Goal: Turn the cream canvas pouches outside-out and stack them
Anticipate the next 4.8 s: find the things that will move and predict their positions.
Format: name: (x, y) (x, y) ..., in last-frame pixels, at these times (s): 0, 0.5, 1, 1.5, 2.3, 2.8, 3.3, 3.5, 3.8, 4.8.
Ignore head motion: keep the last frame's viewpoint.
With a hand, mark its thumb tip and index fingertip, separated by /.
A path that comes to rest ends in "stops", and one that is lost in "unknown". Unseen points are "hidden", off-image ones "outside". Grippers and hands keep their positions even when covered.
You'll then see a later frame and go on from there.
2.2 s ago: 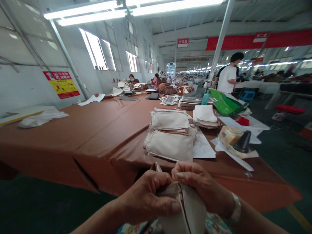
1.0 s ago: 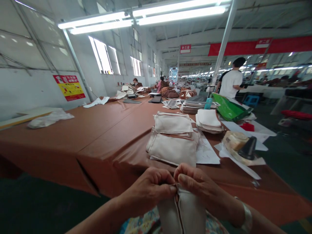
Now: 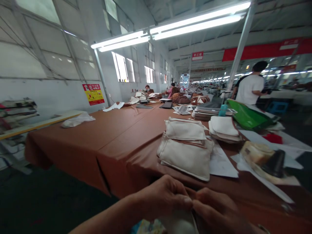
cream canvas pouch with brown lining: (181, 220) (197, 221) (194, 223) (194, 221) (172, 216) (185, 209) (191, 205) (192, 209) (190, 211) (190, 218)
left hand: (198, 204)/(187, 214) (198, 201)/(187, 209) (194, 188)/(190, 207) (181, 206)/(164, 204) (183, 214)/(181, 204) (188, 190)/(185, 193) (182, 181)/(183, 187) (186, 185)/(184, 191) (188, 190)/(185, 193) (192, 194)/(186, 202)

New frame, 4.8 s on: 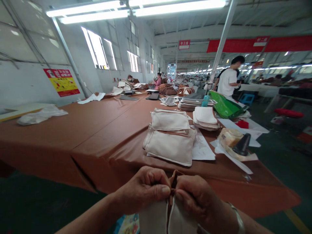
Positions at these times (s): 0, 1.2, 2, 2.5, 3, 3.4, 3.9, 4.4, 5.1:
cream canvas pouch with brown lining: (168, 215) (173, 219) (174, 218) (172, 216) (171, 221) (171, 217) (170, 223) (172, 229) (169, 232)
left hand: (170, 190)/(166, 196) (168, 201)/(167, 199) (177, 189)/(170, 193) (165, 188)/(168, 190) (163, 191)/(166, 195) (166, 189)/(166, 191) (160, 193)/(164, 197) (166, 205)/(170, 209) (172, 205)/(153, 209)
right hand: (178, 191)/(185, 205) (176, 200)/(186, 206) (178, 190)/(176, 199) (178, 188)/(170, 192) (175, 195)/(169, 205) (177, 193)/(174, 206) (173, 207)/(170, 210) (172, 196)/(172, 212) (171, 209)/(178, 216)

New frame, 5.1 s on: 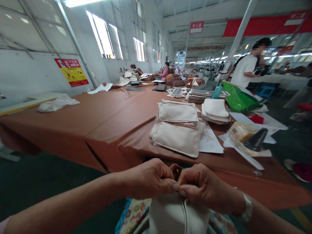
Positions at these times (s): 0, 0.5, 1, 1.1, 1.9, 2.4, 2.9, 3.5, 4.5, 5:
cream canvas pouch with brown lining: (178, 213) (176, 203) (177, 197) (176, 194) (169, 194) (168, 197) (168, 197) (168, 200) (190, 161) (185, 135)
left hand: (182, 190)/(163, 191) (172, 182)/(170, 183) (184, 173)/(174, 181) (182, 174)/(174, 182) (182, 175)/(169, 183) (181, 175)/(169, 183) (183, 179)/(169, 188) (186, 185)/(165, 190) (138, 125)/(155, 138) (144, 134)/(156, 143)
right hand: (180, 193)/(186, 200) (186, 175)/(186, 189) (188, 171)/(190, 184) (195, 161)/(189, 180) (185, 177)/(182, 175) (185, 180)/(177, 180) (187, 184)/(184, 190) (184, 182)/(186, 189) (212, 148)/(204, 147) (211, 110)/(206, 111)

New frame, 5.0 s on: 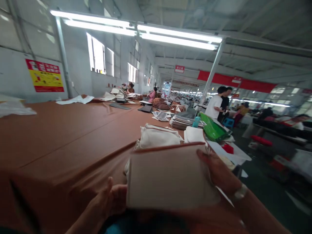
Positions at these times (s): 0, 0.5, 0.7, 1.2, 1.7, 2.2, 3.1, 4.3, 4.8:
cream canvas pouch with brown lining: (170, 177) (163, 140) stops
cream canvas pouch with brown lining: (168, 205) (168, 205) (172, 159) (173, 170) (163, 211) outside outside outside outside
left hand: (115, 180)/(131, 193) (169, 154)/(167, 152) (175, 164)/(176, 160) (169, 187)/(163, 190) unknown
right hand: (198, 152)/(193, 151) (192, 149)/(193, 148) (186, 163)/(186, 159) (172, 161)/(169, 158) (157, 166)/(155, 160) outside outside outside outside

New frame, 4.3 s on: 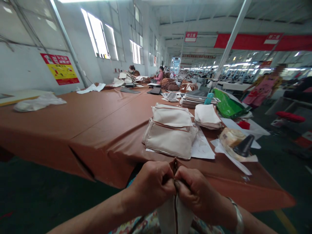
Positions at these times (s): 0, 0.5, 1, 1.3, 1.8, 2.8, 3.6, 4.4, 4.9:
cream canvas pouch with brown lining: (175, 211) (174, 211) (175, 217) (176, 219) (173, 219) (172, 220) (177, 208) (176, 200) (176, 210)
left hand: (168, 183)/(170, 186) (172, 182)/(170, 185) (173, 187)/(173, 179) (173, 186)/(171, 171) (172, 185)/(168, 164) (172, 190)/(176, 164) (174, 180)/(179, 158) (179, 182)/(178, 184) (180, 187)/(177, 191)
right hand: (178, 183)/(181, 190) (182, 182)/(181, 183) (181, 187)/(178, 192) (181, 185)/(181, 188) (179, 188)/(179, 193) (175, 192)/(177, 191) (175, 180)/(181, 185) (178, 177)/(179, 180) (188, 197)/(177, 195)

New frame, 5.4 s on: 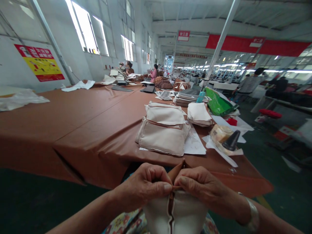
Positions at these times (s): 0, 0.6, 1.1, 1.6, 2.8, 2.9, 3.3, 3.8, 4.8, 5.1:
cream canvas pouch with brown lining: (175, 210) (175, 207) (177, 210) (175, 214) (175, 209) (177, 205) (137, 221) (133, 222) (166, 191) (173, 189)
left hand: (174, 188)/(168, 193) (172, 202)/(166, 184) (166, 187)/(166, 192) (163, 194)/(163, 199) (164, 195)/(149, 196) (154, 208)/(139, 198) (159, 201)/(141, 201) (160, 222)/(158, 192) (164, 173)/(167, 175) (167, 173)/(167, 176)
right hand: (179, 181)/(181, 199) (177, 182)/(181, 192) (176, 183)/(172, 190) (176, 188)/(176, 195) (185, 186)/(192, 194) (189, 177)/(193, 185) (166, 209)/(170, 202) (167, 172)/(157, 163) (169, 170)/(171, 174) (173, 160)/(172, 172)

